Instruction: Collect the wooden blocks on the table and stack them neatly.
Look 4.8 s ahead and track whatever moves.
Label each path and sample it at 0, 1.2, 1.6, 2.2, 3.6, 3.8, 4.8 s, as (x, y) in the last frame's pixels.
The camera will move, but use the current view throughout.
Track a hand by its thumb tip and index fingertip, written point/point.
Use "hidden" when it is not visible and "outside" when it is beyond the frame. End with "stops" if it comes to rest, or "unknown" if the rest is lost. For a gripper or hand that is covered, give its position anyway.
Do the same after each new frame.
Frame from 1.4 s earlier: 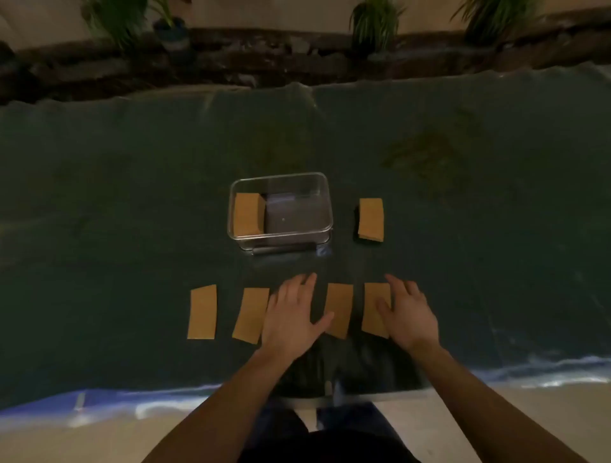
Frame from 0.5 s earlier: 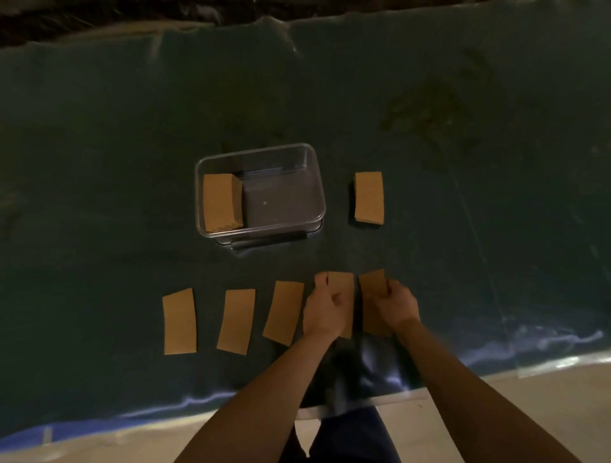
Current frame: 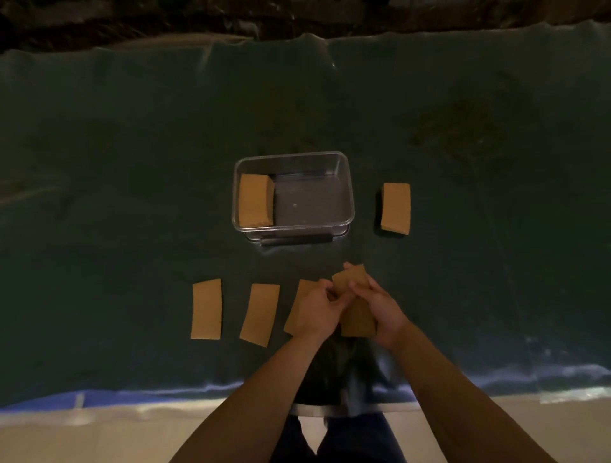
brown cardboard-like block: (207, 309) (207, 309) (207, 309) (207, 309) (207, 306) (209, 305) (265, 290)
brown cardboard-like block: (260, 314) (269, 313) (306, 301) (301, 317) (274, 297) (273, 296) hidden
brown cardboard-like block: (354, 302) (328, 306) hidden hidden hidden hidden hidden
left hand: (354, 289)/(341, 294) (266, 306)/(253, 301) (301, 293)/(290, 284) (312, 347)/(306, 258) (219, 303)/(186, 302) (216, 304)/(194, 299) (253, 270)/(254, 276)
right hand: (350, 282)/(344, 269) (319, 284)/(316, 273) (293, 284)/(297, 275) (277, 291)/(268, 287) (281, 255)/(265, 263) (275, 257)/(261, 263) (249, 274)/(253, 256)

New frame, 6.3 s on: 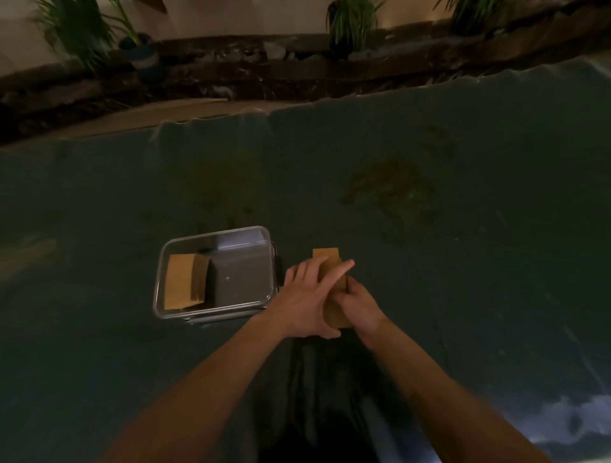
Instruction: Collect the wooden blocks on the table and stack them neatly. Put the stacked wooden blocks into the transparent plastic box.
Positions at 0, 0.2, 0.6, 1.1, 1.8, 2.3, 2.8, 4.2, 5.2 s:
brown cardboard-like block: (335, 298) (333, 273) (323, 266) (325, 265) (324, 273) (301, 283) (239, 338) (146, 416) (151, 407)
left hand: (341, 332)/(349, 256) (337, 283)/(322, 253) (311, 264)/(313, 265) (316, 263)/(314, 273) (317, 269)/(322, 271) (299, 265)/(290, 251) (247, 329)/(243, 323) (125, 400)/(147, 381) (130, 426)/(136, 382)
right hand: (327, 284)/(327, 277) (332, 271)/(333, 268) (324, 266)/(331, 270) (328, 268)/(337, 269) (315, 261)/(329, 266) (289, 284)/(304, 274) (240, 363)/(252, 337) (139, 426)/(153, 399) (152, 425)/(172, 396)

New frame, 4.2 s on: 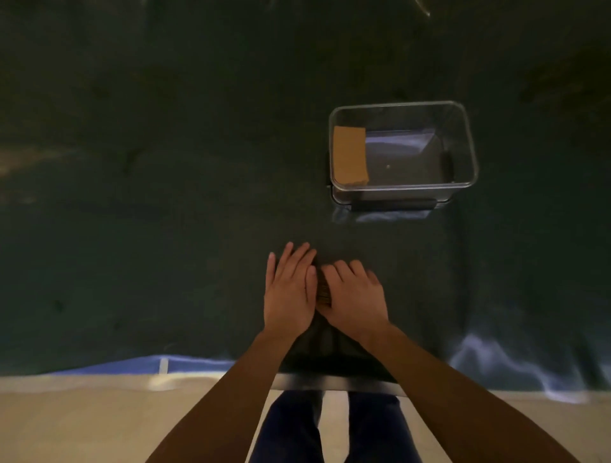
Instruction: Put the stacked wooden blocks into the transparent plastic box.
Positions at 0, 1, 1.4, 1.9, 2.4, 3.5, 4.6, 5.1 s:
brown cardboard-like block: (323, 289) (325, 282) (297, 253) (302, 254) (306, 251) (298, 253) (292, 248) (304, 247)
left hand: (309, 268)/(312, 259) (305, 297)/(307, 256) (284, 270)/(275, 243) (286, 264)/(280, 242) (294, 266)/(286, 244) (274, 242)/(279, 224) (289, 235)/(293, 228) (295, 221)/(307, 227)
right hand: (316, 298)/(324, 275) (330, 299)/(343, 275) (304, 270)/(313, 245) (309, 268)/(317, 247) (310, 272)/(321, 253) (284, 273)/(297, 242) (280, 267)/(292, 235) (294, 273)/(307, 236)

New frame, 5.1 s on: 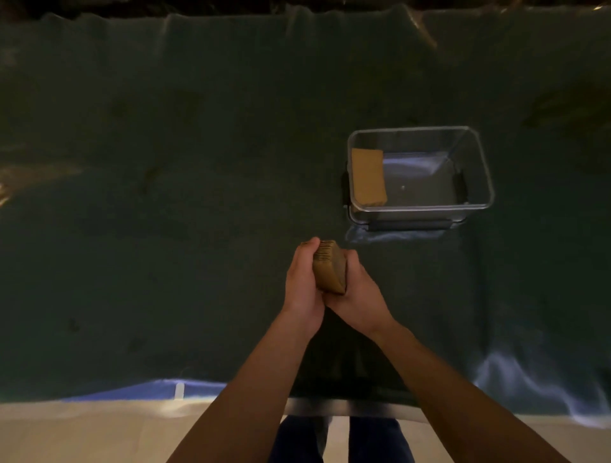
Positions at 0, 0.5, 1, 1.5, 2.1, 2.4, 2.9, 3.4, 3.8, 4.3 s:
brown cardboard-like block: (328, 266) (412, 250) (522, 204) (534, 180) (479, 140) (472, 135) (441, 164) (445, 179) (455, 179) (454, 180)
left hand: (321, 241)/(330, 247) (423, 214)/(396, 211) (562, 185)/(533, 176) (584, 151)/(510, 149) (509, 137)/(481, 145) (493, 134)/(480, 132) (466, 150)/(437, 155) (476, 160)/(429, 171) (447, 142)/(424, 166) (453, 167)/(445, 174)
right hand: (318, 293)/(330, 256) (408, 285)/(421, 248) (513, 244)/(526, 205) (526, 210)/(539, 182) (479, 159)/(488, 146) (470, 152)/(475, 142) (509, 131)/(503, 132) (501, 143)/(460, 153) stops

